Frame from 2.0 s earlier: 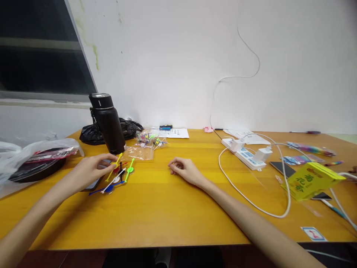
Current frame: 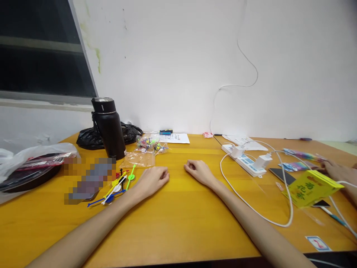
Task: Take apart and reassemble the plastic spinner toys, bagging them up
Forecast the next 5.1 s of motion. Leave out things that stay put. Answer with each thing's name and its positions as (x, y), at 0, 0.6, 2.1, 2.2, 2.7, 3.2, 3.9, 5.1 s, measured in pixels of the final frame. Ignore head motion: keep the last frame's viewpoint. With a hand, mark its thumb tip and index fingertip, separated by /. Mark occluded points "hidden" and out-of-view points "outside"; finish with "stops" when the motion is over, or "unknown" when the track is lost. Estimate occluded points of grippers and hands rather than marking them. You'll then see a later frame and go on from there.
clear plastic bag: (139, 159) (139, 159) (139, 159) (139, 159) (139, 157) (169, 161) (172, 160) (171, 165)
left hand: (168, 175)/(164, 180) (168, 174)/(164, 180) (167, 172)/(164, 177) (167, 170)/(165, 174) (157, 170)/(157, 165) (170, 173)/(181, 170) (167, 166)/(172, 160) (166, 175)/(171, 158)
right hand: (185, 165)/(190, 171) (186, 166)/(190, 171) (185, 165)/(190, 171) (185, 165)/(190, 171) (186, 165)/(190, 171) (188, 156)/(183, 154) (184, 166)/(181, 168) (186, 166)/(186, 168)

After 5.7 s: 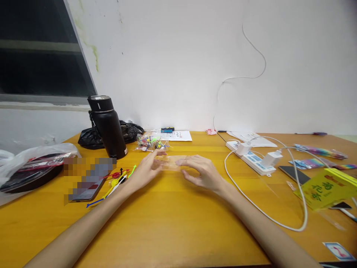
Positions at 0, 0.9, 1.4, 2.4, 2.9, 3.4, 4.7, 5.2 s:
clear plastic bag: (170, 163) (176, 165) (174, 166) (168, 164) (170, 166) hidden (156, 148) (149, 153)
green plastic spinner: (132, 171) (132, 171) (132, 171) (132, 171) (132, 171) (132, 171) (163, 139) (148, 163)
left hand: (163, 165)/(167, 154) (163, 165)/(169, 151) (170, 184)/(174, 150) (170, 174)/(169, 153) (171, 175)/(171, 154) unknown
right hand: (185, 171)/(177, 167) (183, 179)/(168, 166) (180, 181)/(167, 174) (186, 171)/(176, 170) (187, 160)/(180, 160) (136, 162)/(131, 162) (170, 132)/(167, 133) (160, 138)/(160, 143)

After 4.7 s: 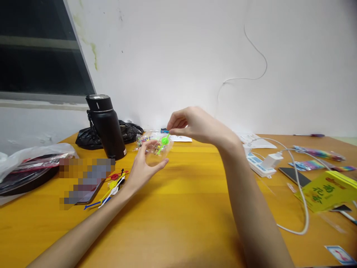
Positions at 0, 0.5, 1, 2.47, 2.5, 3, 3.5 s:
clear plastic bag: (157, 150) (149, 155) (149, 154) (160, 157) (160, 157) (162, 155) hidden
green plastic spinner: (165, 141) (148, 165) (148, 166) (160, 169) (160, 169) (159, 170) (154, 166)
white plastic spinner: (114, 191) (114, 191) (114, 191) hidden hidden hidden (136, 157)
left hand: (167, 159)/(158, 142) (161, 152)/(152, 139) (162, 155)/(151, 141) (172, 168)/(163, 157) (172, 168)/(163, 158) (172, 171)/(163, 159) (168, 166)/(159, 154)
right hand: (172, 133)/(168, 135) (161, 140)/(161, 145) (155, 154)/(155, 153) (107, 196)/(105, 200) (106, 199)/(105, 203) (112, 193)/(109, 199) (140, 150)/(135, 152)

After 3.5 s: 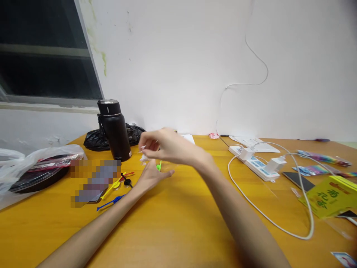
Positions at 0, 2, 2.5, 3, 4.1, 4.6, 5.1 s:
clear plastic bag: hidden hidden hidden (167, 155) (165, 164) hidden hidden
white plastic spinner: (144, 158) hidden hidden (160, 162) (162, 162) hidden hidden
blue plastic spinner: (117, 199) (117, 199) (112, 201) (158, 135) (166, 169) hidden hidden
black plastic spinner: (128, 182) (128, 182) (128, 182) (128, 182) (128, 182) (126, 182) (144, 162)
right hand: (148, 151)/(144, 153) (131, 181)/(128, 185) (125, 193)/(124, 195) (171, 133)/(169, 136) (161, 145)/(156, 148) (129, 188)/(131, 192) (154, 148)/(145, 152)

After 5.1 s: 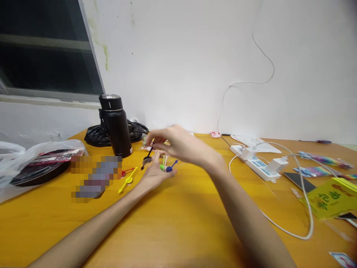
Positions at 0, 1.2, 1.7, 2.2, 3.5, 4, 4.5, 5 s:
clear plastic bag: hidden (169, 168) (180, 164) (169, 163) (168, 172) (168, 167) (168, 163) (168, 159)
yellow plastic spinner: (128, 180) (128, 180) (127, 177) hidden hidden hidden hidden (162, 162)
black plastic spinner: (147, 160) (171, 164) (172, 167) hidden hidden hidden hidden hidden
red plastic spinner: (124, 173) (124, 173) (124, 173) (124, 173) (124, 173) (121, 174) (136, 142) (186, 144)
right hand: (157, 145)/(148, 150) (158, 146)/(153, 149) (127, 193)/(117, 194) (151, 143)/(144, 147) (153, 147)/(144, 151) (129, 182)/(124, 180) (148, 143)/(139, 144) (191, 139)/(184, 144)

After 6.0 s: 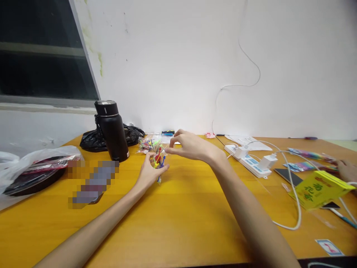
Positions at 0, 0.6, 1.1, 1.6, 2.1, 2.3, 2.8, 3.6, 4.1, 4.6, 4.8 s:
clear plastic bag: (160, 160) (179, 171) (173, 177) (171, 178) (172, 183) (173, 185) (172, 179) (174, 181) (171, 172) (173, 167) (175, 161)
yellow plastic spinner: (157, 161) (178, 176) (177, 178) (173, 179) (174, 183) (175, 184) (174, 180) (176, 180) (173, 171) (175, 163) (178, 160)
green plastic spinner: (156, 165) (180, 182) (173, 188) (170, 189) (172, 193) (172, 195) (171, 190) (174, 190) (171, 182) (173, 176) (174, 171)
blue plastic spinner: (161, 165) (184, 174) (181, 180) (178, 182) (179, 185) (179, 186) (178, 184) (180, 182) (177, 170) (179, 164) hidden
red plastic spinner: (159, 156) (172, 166) (172, 173) (169, 173) (169, 177) (170, 178) (169, 174) (171, 174) (168, 167) (170, 162) (173, 159)
left hand: (169, 165)/(159, 157) (176, 169)/(171, 157) (174, 165)/(169, 162) (171, 161)/(168, 160) (171, 164)/(167, 161) (172, 166)/(167, 160) (167, 161)/(168, 157) (168, 161)/(169, 154) (164, 157)/(163, 151) (166, 159)/(164, 151) (171, 167)/(171, 157)
right hand: (168, 149)/(172, 150) (184, 147)/(183, 150) (182, 157)/(184, 146) (180, 159)/(178, 159) (179, 161)/(177, 160) (179, 161)/(177, 161) (181, 159)/(178, 157) (182, 159)/(182, 156) (173, 172)/(172, 162) (174, 169)/(174, 158) (176, 164)/(179, 157)

